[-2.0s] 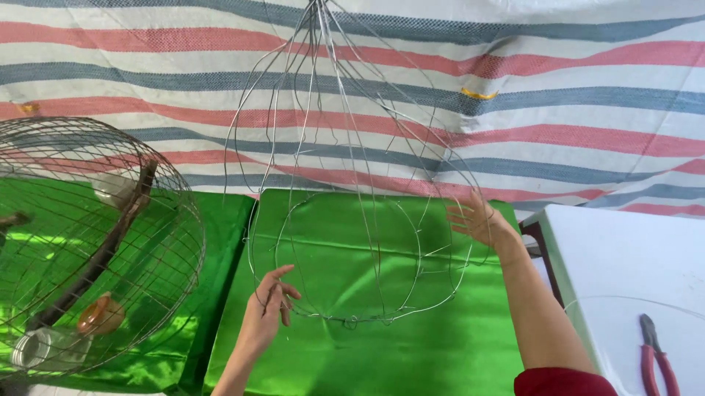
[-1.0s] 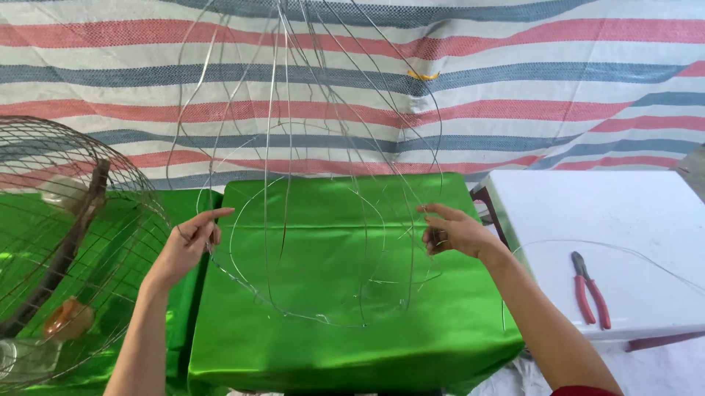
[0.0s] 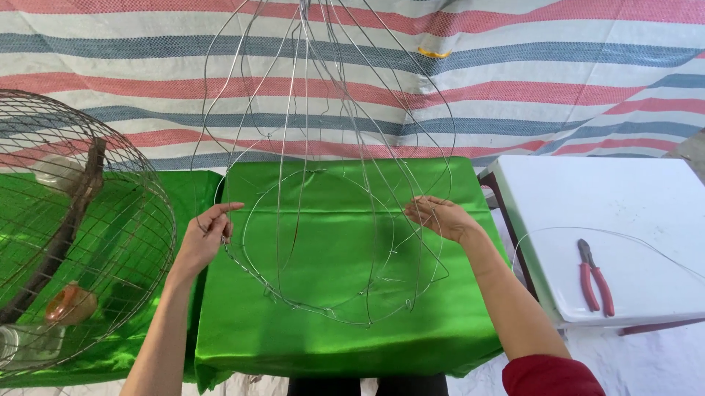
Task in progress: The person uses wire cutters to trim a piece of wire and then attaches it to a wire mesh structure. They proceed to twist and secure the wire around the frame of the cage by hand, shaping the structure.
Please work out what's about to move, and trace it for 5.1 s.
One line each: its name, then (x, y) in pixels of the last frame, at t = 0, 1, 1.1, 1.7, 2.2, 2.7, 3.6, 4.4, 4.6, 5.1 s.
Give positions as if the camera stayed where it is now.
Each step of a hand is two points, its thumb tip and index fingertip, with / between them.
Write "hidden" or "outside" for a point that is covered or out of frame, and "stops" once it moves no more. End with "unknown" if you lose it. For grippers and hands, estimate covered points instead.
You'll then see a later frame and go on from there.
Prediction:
silver wire cage frame: (326, 165) (316, 170) (317, 169) (316, 164) (326, 166) (326, 171) (305, 169) (306, 174) (315, 172) (330, 166)
left hand: (220, 220)/(239, 207) (207, 235)/(175, 210) (219, 258)/(202, 237) (267, 267)/(260, 250) (346, 338)/(355, 332) (331, 286)/(346, 267) (398, 226)/(393, 223) (387, 227)/(392, 230) (391, 227)/(393, 228) (378, 216)/(377, 217)
right hand: (419, 201)/(412, 198) (424, 197)/(414, 197) (425, 199)/(414, 198) (424, 198)/(423, 193) (428, 200)/(422, 202) (427, 196)/(420, 202) (418, 193)/(416, 200) (415, 195)/(413, 202) (420, 192)/(417, 197) (431, 190)/(421, 191)

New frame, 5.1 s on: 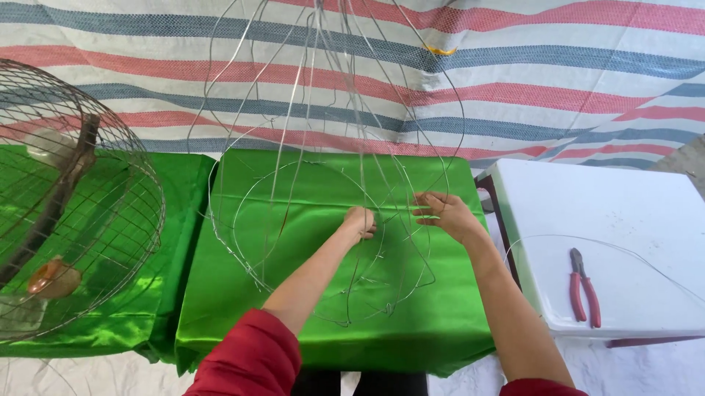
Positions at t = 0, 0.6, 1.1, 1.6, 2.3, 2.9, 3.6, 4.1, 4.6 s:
silver wire cage frame: (326, 163) (332, 163) (335, 163) (323, 165) (337, 158) (339, 159) (337, 162) (314, 152) (332, 159)
left hand: (371, 217)/(371, 217) (342, 266)/(360, 240) (200, 206)/(167, 186) (207, 207)/(225, 206) (223, 204)/(239, 204) (226, 204)/(244, 226) (219, 204)/(235, 209) (212, 227)/(229, 228) (234, 243)/(241, 246)
right hand: (425, 195)/(416, 195) (438, 196)/(423, 196) (439, 193)/(424, 198) (436, 185)/(420, 189) (443, 184)/(432, 184) (444, 174)/(436, 173) (447, 208)/(440, 203) (444, 175)/(441, 166) (447, 206)/(441, 205)

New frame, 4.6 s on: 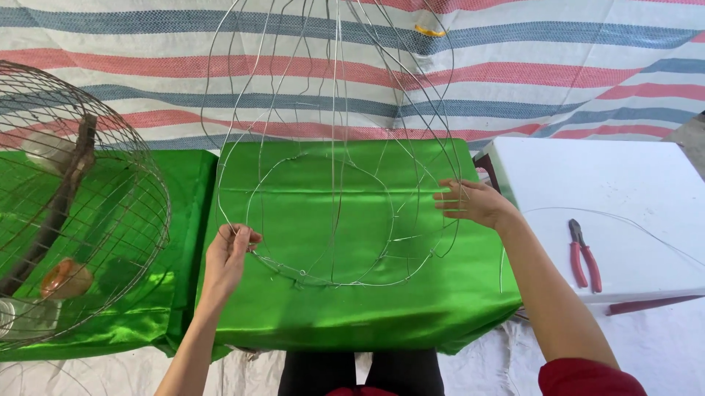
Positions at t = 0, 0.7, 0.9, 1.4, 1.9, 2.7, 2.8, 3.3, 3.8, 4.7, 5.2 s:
left hand: (243, 228)/(250, 232) (249, 230)/(253, 231) (250, 231)/(255, 232) (251, 232)/(256, 232) (250, 233)/(256, 232) (255, 273)/(237, 226) (253, 278)/(241, 230) (257, 252)/(257, 246) stops
right hand: (449, 180)/(442, 181) (445, 187)/(438, 179) (446, 181)/(440, 179) (427, 176)/(424, 170) (427, 185)/(422, 165) (431, 181)/(424, 166) (431, 181)/(424, 165) (430, 179)/(424, 166) (448, 201)/(444, 189) (433, 222)/(424, 222) (434, 223)/(424, 223)

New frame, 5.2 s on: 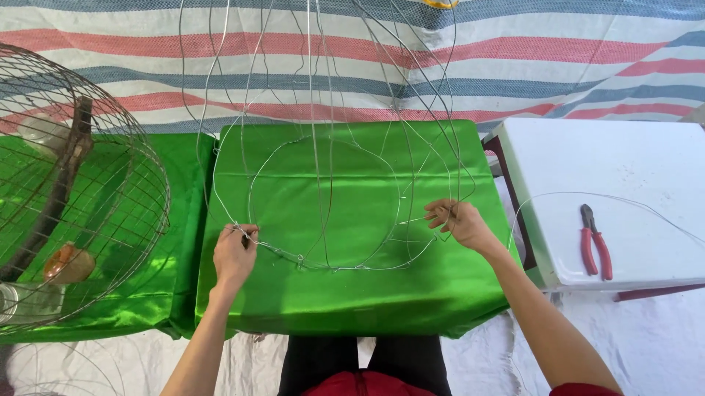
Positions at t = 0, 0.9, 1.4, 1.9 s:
left hand: (253, 235)/(256, 232) (303, 295)/(302, 301) (359, 273)/(374, 259) (398, 233)/(399, 230)

